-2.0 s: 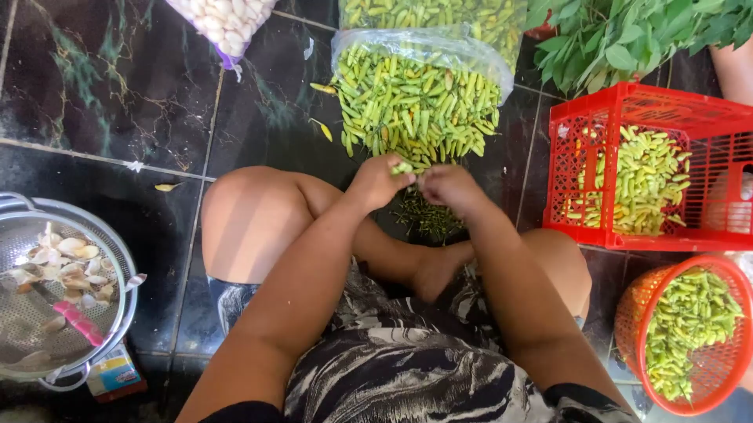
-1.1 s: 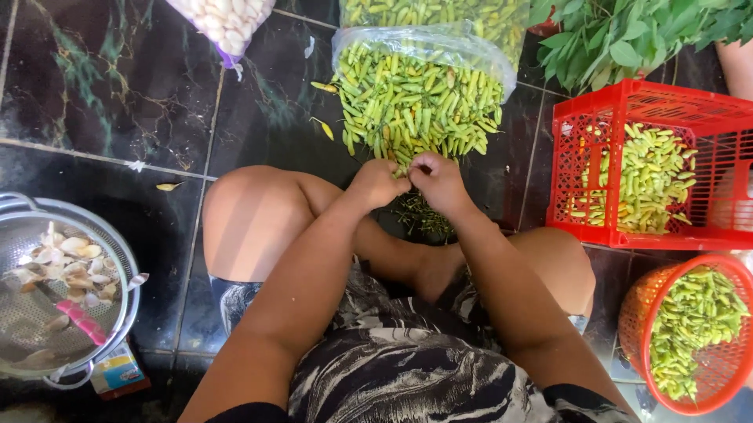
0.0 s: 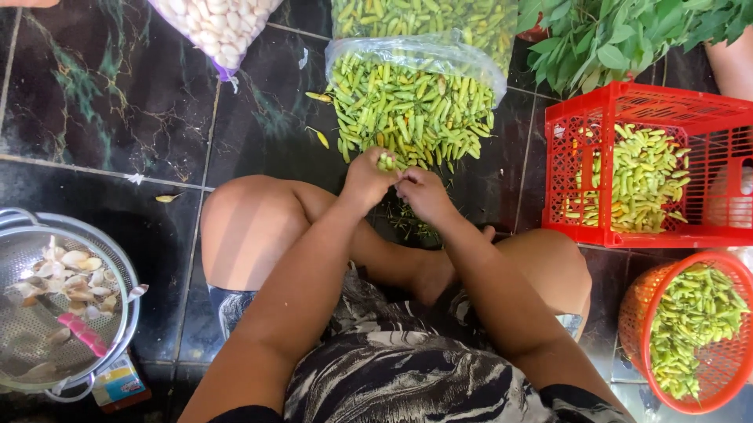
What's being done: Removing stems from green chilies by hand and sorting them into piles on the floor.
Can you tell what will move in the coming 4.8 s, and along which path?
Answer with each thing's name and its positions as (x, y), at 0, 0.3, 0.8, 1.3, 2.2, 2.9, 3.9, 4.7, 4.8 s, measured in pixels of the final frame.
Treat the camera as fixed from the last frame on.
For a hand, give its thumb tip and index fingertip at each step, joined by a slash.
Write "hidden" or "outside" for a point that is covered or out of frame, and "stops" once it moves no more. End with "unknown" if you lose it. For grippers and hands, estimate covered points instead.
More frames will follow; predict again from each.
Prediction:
first handful of green chilies: (386, 162) (371, 153) (368, 151) (373, 164) (398, 193) (386, 184) (389, 184) (389, 179) (386, 175)
left hand: (398, 171)/(389, 156) (385, 156)/(381, 151) (380, 150)/(374, 150) (388, 171)/(378, 164) (404, 201)/(395, 197) (401, 183)/(395, 169) (402, 186)/(404, 176) (402, 178)/(395, 181) (403, 171)/(395, 174)
right hand: (400, 185)/(398, 191) (396, 169)/(395, 175) (394, 194)/(393, 192) (402, 182)/(403, 182) (417, 178)/(418, 189) (431, 188)/(436, 185) (431, 179)/(432, 182) (402, 187)/(401, 198) (402, 203)/(403, 205)

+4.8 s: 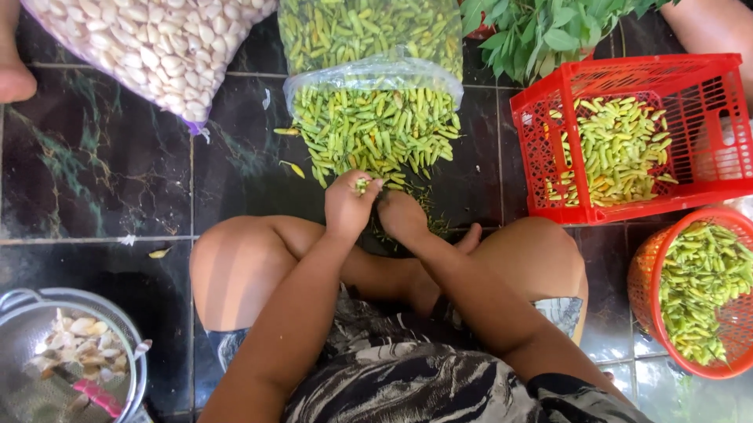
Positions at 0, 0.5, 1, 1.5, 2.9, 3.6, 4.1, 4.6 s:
left hand: (375, 178)/(369, 183) (374, 185)/(366, 183) (367, 178)/(363, 180) (376, 199)/(367, 192) (367, 189)/(353, 184) (366, 184)/(355, 179) (378, 197)/(369, 187) (368, 188)/(359, 180)
right hand: (385, 209)/(388, 211) (404, 188)/(410, 183) (384, 199)/(380, 199) (390, 189)/(392, 186) (385, 193)/(391, 193) (396, 179)/(401, 173) (379, 183)/(380, 188) (396, 181)/(388, 174)

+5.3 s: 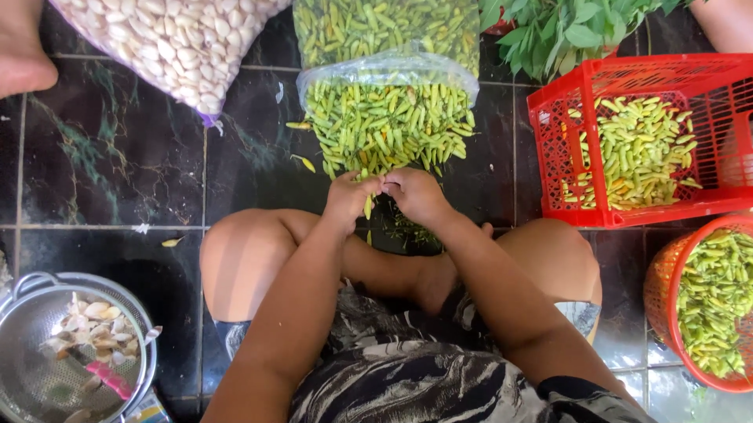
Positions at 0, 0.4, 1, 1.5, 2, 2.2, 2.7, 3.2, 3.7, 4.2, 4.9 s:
first handful of green chilies: (366, 195) (362, 192) (376, 191) (495, 170) (643, 143) hidden hidden hidden hidden hidden hidden
second handful of green chilies: hidden hidden hidden hidden hidden hidden hidden hidden (359, 195) (379, 194) (383, 205)
left hand: (381, 183)/(361, 175) (370, 165)/(365, 167) (397, 184)/(397, 178) (480, 171)/(468, 148) (368, 133)/(368, 113) (316, 134)/(307, 118) (290, 137)/(283, 121) (303, 161)/(295, 163) (364, 202)/(352, 194) (385, 199)/(391, 199) (400, 210)/(394, 207)
right hand: (388, 185)/(385, 187) (369, 238)/(375, 230) (393, 169)/(381, 173) (461, 173)/(452, 163) (661, 163)/(635, 126) (548, 129)/(525, 127) (437, 176)/(443, 176) (414, 181)/(410, 183) (365, 189)/(368, 187) (399, 180)/(400, 185) (393, 197)/(391, 194)

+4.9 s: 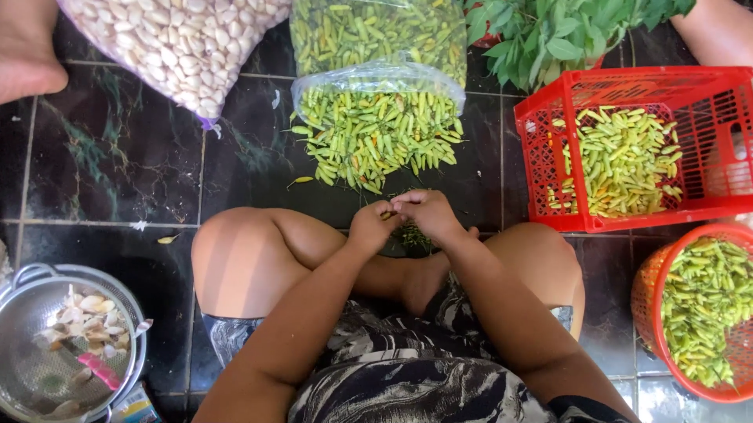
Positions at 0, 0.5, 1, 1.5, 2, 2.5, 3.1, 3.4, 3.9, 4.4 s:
second handful of green chilies: (386, 214) (334, 194) (268, 167) (378, 187) (400, 197) (402, 195) (401, 209) (400, 196) (403, 208) (406, 202)
yellowish chili with thin stem: (304, 180) (304, 180) (350, 186) (391, 192) hidden hidden hidden hidden hidden hidden
left hand: (403, 218)/(397, 216) (397, 203)/(394, 211) (257, 147)/(261, 143) (387, 195)/(378, 189) (402, 190)/(407, 186) (411, 183)/(404, 196) (408, 200)/(408, 206) (415, 206)/(404, 203) (410, 215)/(409, 214) (419, 215)/(404, 207)
right hand: (396, 205)/(394, 202) (394, 211)/(393, 209) (298, 189)/(305, 190) (390, 177)/(390, 180) (456, 164)/(455, 147) (426, 200)/(423, 199) (437, 163)/(444, 175) (426, 185)/(425, 190) (428, 196)/(432, 193) (417, 194)/(417, 196)

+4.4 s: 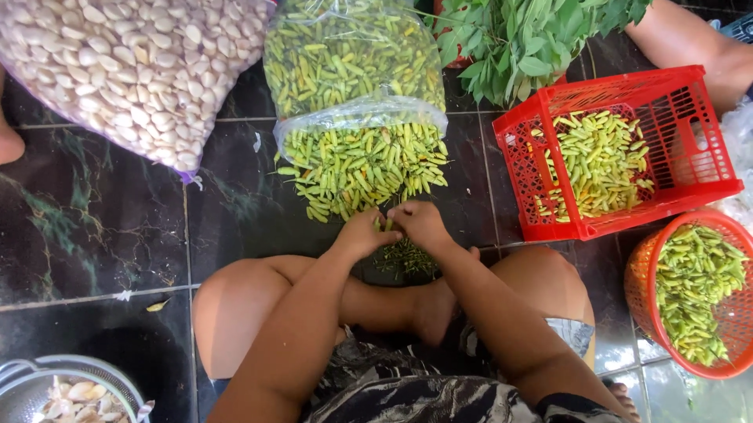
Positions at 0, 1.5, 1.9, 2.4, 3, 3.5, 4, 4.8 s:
second handful of green chilies: (384, 224) (366, 219) (365, 211) (363, 219) (354, 220) (354, 220) (357, 223) (370, 232)
left hand: (398, 237)/(383, 230) (382, 205)/(378, 212) (384, 209)/(373, 211) (374, 207)/(371, 210) (357, 197)/(354, 202) (354, 195)/(355, 203) (362, 198)/(359, 206) (381, 236)/(374, 241)
right hand: (393, 215)/(394, 217) (400, 202)/(405, 196) (388, 219)/(390, 223) (398, 210)/(396, 199) (397, 196)/(400, 202) (401, 209)/(406, 211) (380, 195)/(380, 189) (406, 217)/(407, 222)

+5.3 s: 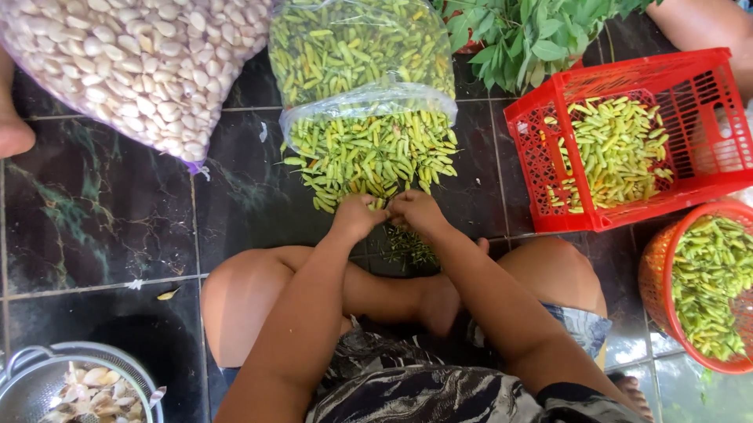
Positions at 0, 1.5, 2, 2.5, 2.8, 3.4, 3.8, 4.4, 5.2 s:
second handful of green chilies: (375, 204) (374, 206) (378, 213) (386, 219) (419, 220) (616, 167) hidden hidden hidden
small pale yellow chili: hidden hidden hidden hidden hidden hidden hidden (354, 186) (129, 292)
left hand: (384, 210)/(370, 201) (382, 200)/(371, 195) (388, 209)/(382, 208) (394, 206)/(389, 202) (441, 215)/(439, 206) (587, 217)/(589, 159) (394, 204)/(384, 183) (357, 190)/(350, 187) (214, 213)/(186, 208)
right hand: (392, 205)/(390, 205) (408, 217)/(418, 211) (400, 213)/(399, 217) (399, 224)/(404, 225) (426, 197)/(414, 204) (633, 155)/(622, 147) (449, 133)/(450, 132) (356, 198)/(359, 191) (368, 135)/(367, 135)

